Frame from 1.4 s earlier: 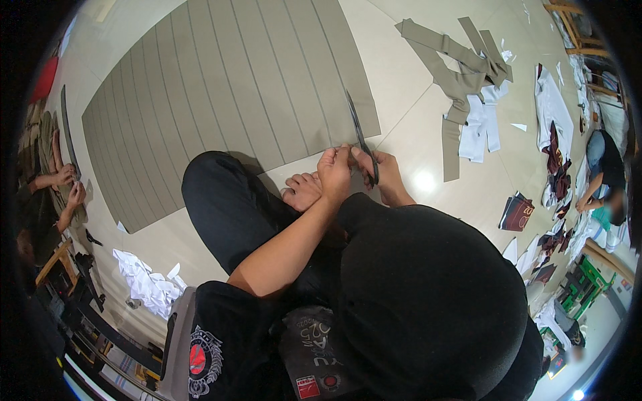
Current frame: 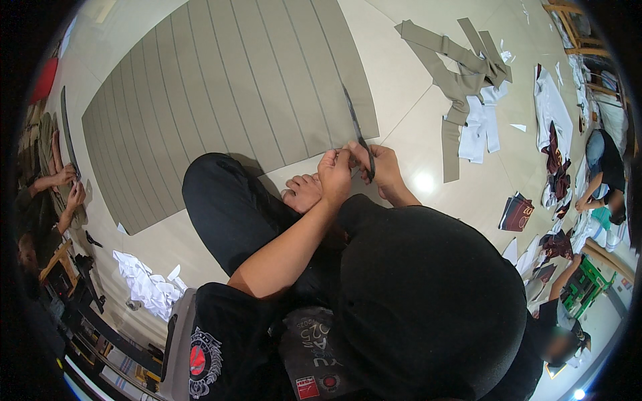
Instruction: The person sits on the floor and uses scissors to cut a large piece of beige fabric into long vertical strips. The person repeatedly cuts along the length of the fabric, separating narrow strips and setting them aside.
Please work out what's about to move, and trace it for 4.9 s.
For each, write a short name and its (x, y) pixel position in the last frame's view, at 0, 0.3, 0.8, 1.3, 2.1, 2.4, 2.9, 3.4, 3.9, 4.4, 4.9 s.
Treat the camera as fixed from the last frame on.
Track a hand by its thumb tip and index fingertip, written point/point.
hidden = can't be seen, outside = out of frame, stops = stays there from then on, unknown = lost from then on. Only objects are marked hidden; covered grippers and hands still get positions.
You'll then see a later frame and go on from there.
black scissors: (360, 136) (357, 125) (355, 122) (357, 124) (352, 111) (351, 107) (352, 110) (350, 107) (347, 97) (348, 99) (344, 87)
right hand: (353, 144)/(359, 162) (350, 133)/(359, 153) (348, 131)/(359, 151) (348, 132)/(359, 151) (347, 119)/(359, 140) (345, 117)/(358, 137) (344, 118)/(357, 137) (344, 115)/(357, 137) (340, 105)/(353, 125) (338, 107)/(348, 124) (336, 95)/(350, 115)

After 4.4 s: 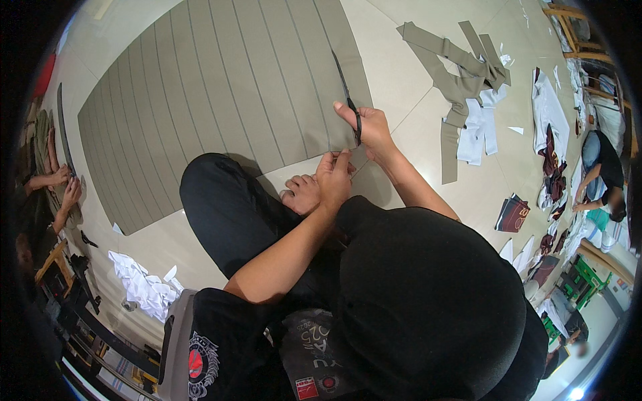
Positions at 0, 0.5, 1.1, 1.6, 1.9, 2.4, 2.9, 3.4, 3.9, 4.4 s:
black scissors: (349, 98) (346, 87) (345, 86) (343, 80) (342, 74) (341, 75) (338, 63) (337, 63) (337, 61) (333, 49)
right hand: (338, 107)/(349, 123) (337, 94)/(350, 114) (336, 94)/(350, 110) (336, 87)/(348, 106) (334, 82)/(348, 101) (332, 83)/(347, 99) (331, 69)/(344, 89) (329, 70)/(342, 88) (329, 69)/(342, 87) (324, 57)/(337, 75)

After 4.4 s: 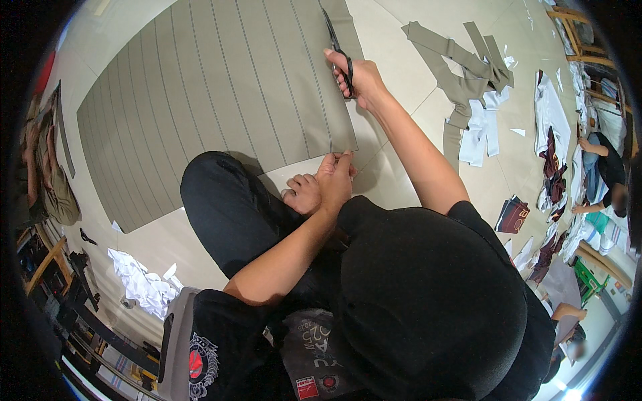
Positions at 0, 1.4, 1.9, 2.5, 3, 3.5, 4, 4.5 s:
black scissors: (336, 47) (333, 38) (333, 39) (331, 30) (332, 34) (329, 23) (329, 23) (328, 17)
right hand: (328, 55)/(340, 74) (323, 46)/(335, 62) (323, 46)/(336, 62) (321, 37)/(332, 53) (320, 39)/(333, 53) (318, 28)/(330, 43) (316, 29)/(330, 42) (316, 19)/(328, 34)

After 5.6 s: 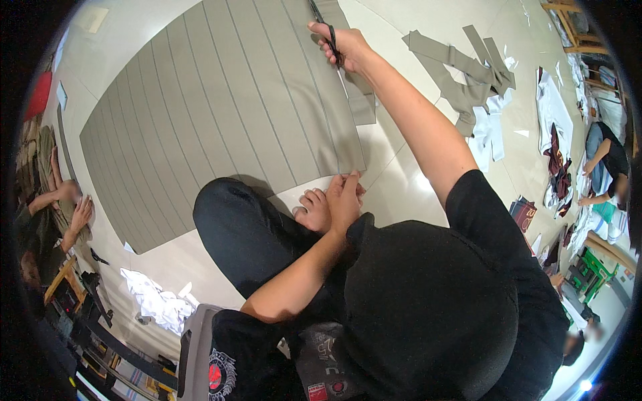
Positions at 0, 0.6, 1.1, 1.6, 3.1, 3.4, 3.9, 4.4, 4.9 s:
black scissors: (323, 24) (324, 23) (320, 14) (320, 16) (323, 13) (321, 11) (319, 11) (316, 6) (316, 6)
right hand: (310, 27)/(323, 40) (309, 28)/(324, 39) (305, 17)/(318, 30) (304, 19)/(317, 29) (302, 2)/(313, 15) outside/(311, 12) (300, 2)/(311, 13) outside/(308, 7) outside/(308, 6)

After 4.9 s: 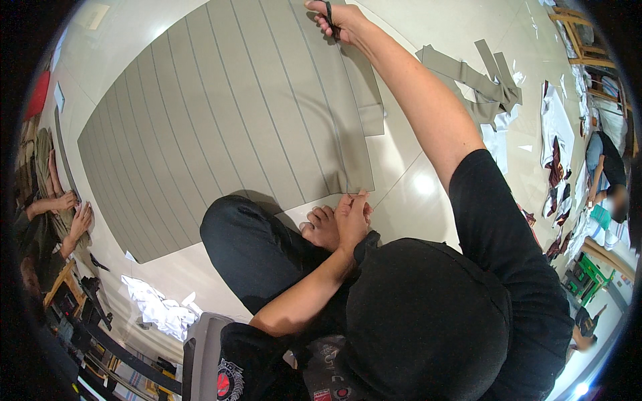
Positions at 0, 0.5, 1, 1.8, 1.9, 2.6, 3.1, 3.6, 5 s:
black scissors: (329, 15) (329, 13) (327, 14) (329, 11) (328, 11) (329, 10) (329, 10) (356, 11) (405, 156)
long beige fabric strip: (361, 78) (361, 78) (361, 78) (361, 78) (361, 78) (363, 73) (367, 79) (380, 89) hidden
left hand: (363, 191)/(366, 196) (367, 190)/(369, 195) (383, 176)/(377, 145) (383, 158)/(384, 123) (382, 158)/(383, 124) (385, 167)/(389, 131) (389, 181)/(396, 147) (396, 206)/(410, 178) (384, 151)/(389, 145)
right hand: (308, 4)/(321, 15) outside/(320, 10) outside/(320, 7) outside/(319, 3) outside/(318, 3) outside/(317, 1) outside/(316, 1) (338, 5)/(355, 16) (391, 171)/(399, 167)

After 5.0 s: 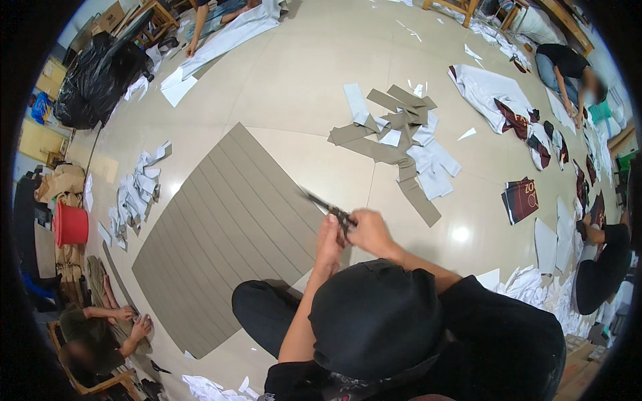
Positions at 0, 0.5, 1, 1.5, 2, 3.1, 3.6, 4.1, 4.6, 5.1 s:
black scissors: (334, 211) (364, 236) (360, 241) (367, 239) (363, 239) (342, 260) (342, 260) (342, 260) (393, 239) (396, 244)
large lined beige fabric sheet: (223, 233) (223, 233) (223, 233) (223, 233) (223, 233) (218, 245) (251, 217) (246, 221) (260, 209) (244, 219)
bunch of beige and white fabric scraps: (401, 143) (401, 143) (403, 156) (416, 168) (382, 163) hidden hidden hidden hidden hidden
left hand: (333, 217)/(341, 212) (375, 249)/(369, 254) (365, 258)/(356, 252) (371, 257)/(364, 249) (374, 252)/(370, 251) (314, 233)/(298, 222) (269, 249)/(256, 237) (211, 306)/(199, 306) (209, 315)/(198, 324) (193, 307)/(177, 311)
right hand: (347, 228)/(354, 223) (384, 161)/(384, 122) (404, 146)/(400, 138) (418, 189)/(415, 151) (372, 151)/(376, 143) (269, 180)/(267, 158) (314, 147)/(315, 125) (356, 257)/(350, 235) (324, 292)/(315, 278) (314, 294)/(306, 284)

